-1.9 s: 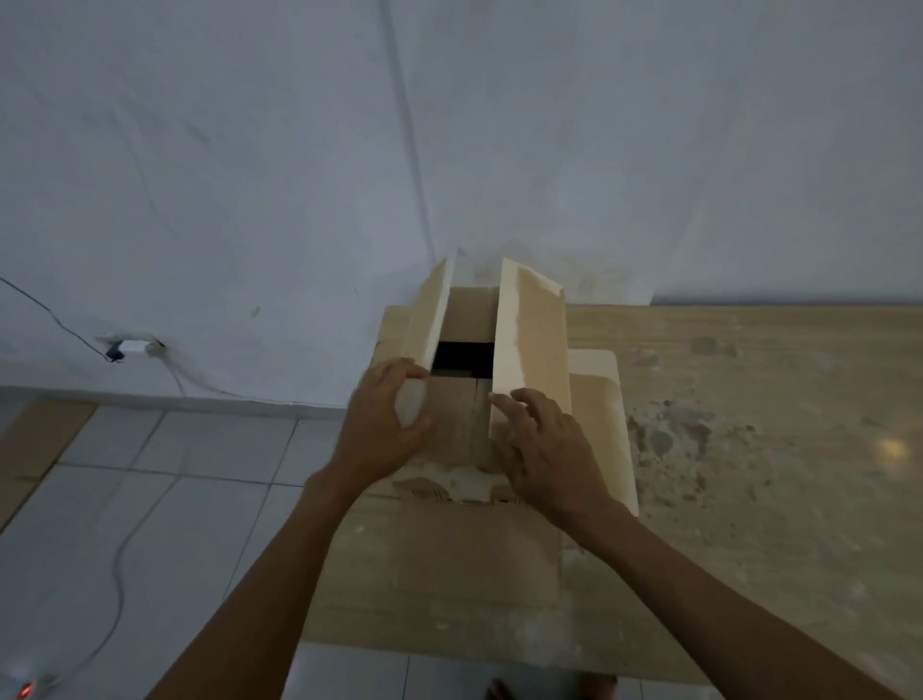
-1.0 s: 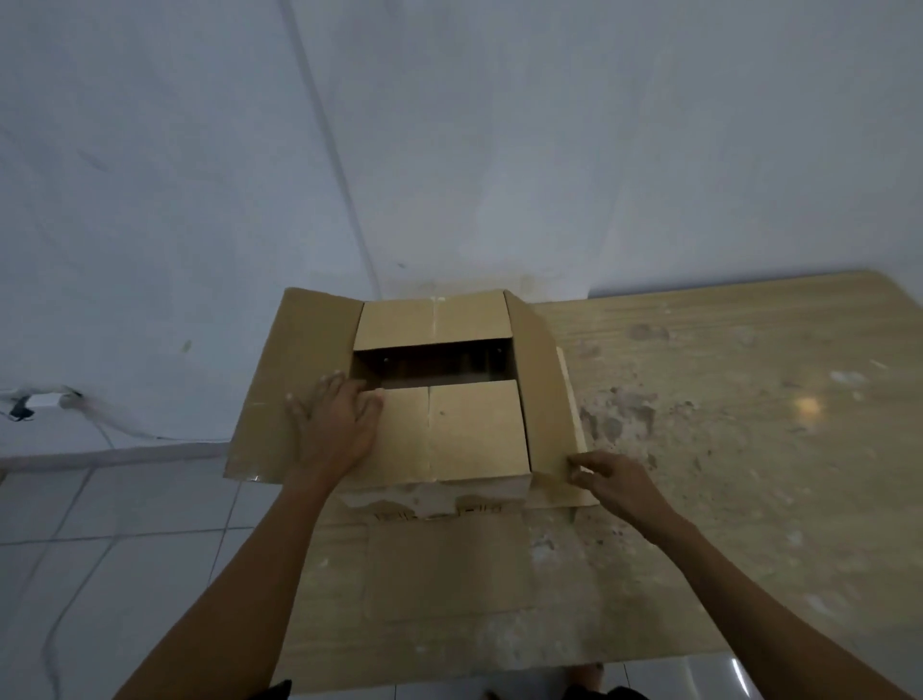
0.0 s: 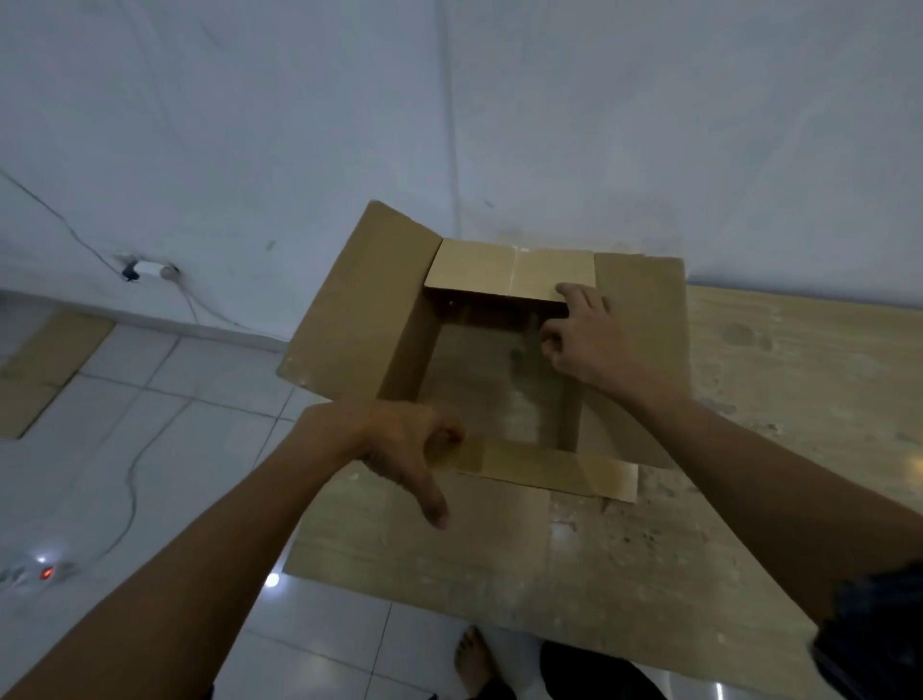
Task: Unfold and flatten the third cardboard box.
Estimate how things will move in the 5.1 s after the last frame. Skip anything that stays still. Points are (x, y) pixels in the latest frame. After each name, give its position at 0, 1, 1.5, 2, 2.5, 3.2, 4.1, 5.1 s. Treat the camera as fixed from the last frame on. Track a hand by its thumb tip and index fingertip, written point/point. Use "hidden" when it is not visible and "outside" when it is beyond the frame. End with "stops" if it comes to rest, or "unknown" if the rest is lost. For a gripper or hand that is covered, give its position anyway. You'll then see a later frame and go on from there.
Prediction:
brown PICO cardboard box: (490, 375) (555, 327) (790, 357) (774, 518) (684, 547) (641, 485) stops
left hand: (452, 520)/(466, 428) (447, 326)/(421, 333) (534, 369)/(500, 375) (537, 485)/(513, 495) (513, 576)/(488, 559) (591, 454)/(559, 414) (608, 449)/(576, 405) (558, 476)/(536, 443)
right hand: (545, 344)/(545, 342) (696, 159)/(691, 145) outside outside outside/(816, 649) (728, 509)/(734, 466) (662, 491)/(676, 442) (745, 545)/(757, 512)

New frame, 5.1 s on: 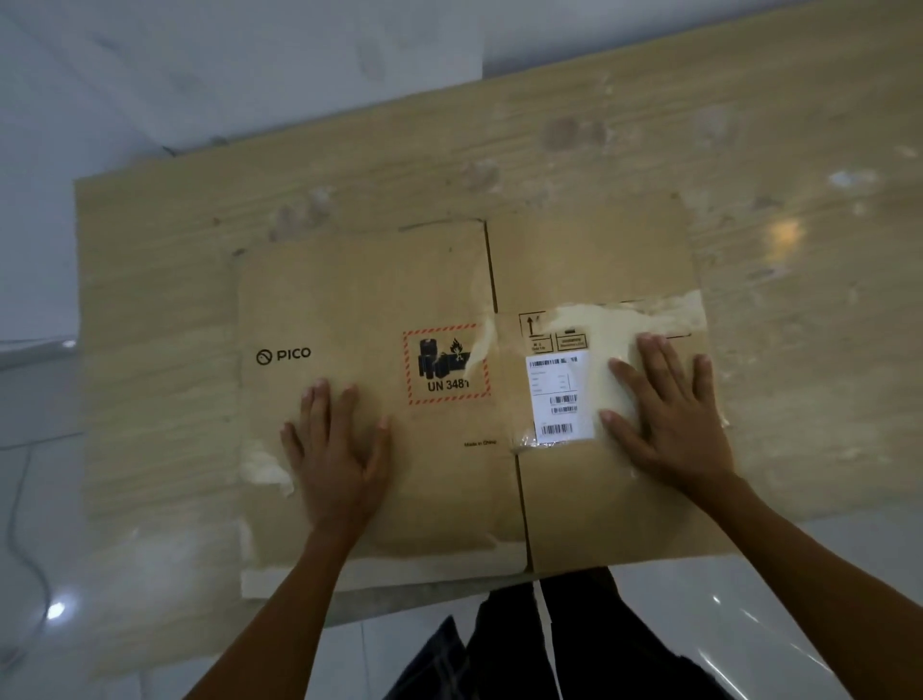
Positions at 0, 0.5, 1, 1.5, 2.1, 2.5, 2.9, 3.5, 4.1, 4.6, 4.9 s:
brown PICO cardboard box: (483, 393) (497, 414) (876, 405) outside outside outside outside (915, 317) (904, 312) (906, 313) (889, 309)
left hand: (380, 422)/(349, 388) (331, 401)/(229, 423) (660, 273)/(499, 282) outside outside outside outside (867, 327)/(836, 315) (849, 334)/(813, 321) (838, 352)/(805, 340) (844, 350)/(814, 335)
right hand: (604, 412)/(618, 360) (667, 388)/(735, 347) outside outside outside outside outside outside (912, 359)/(901, 351) (913, 364)/outside (889, 362)/(886, 333)

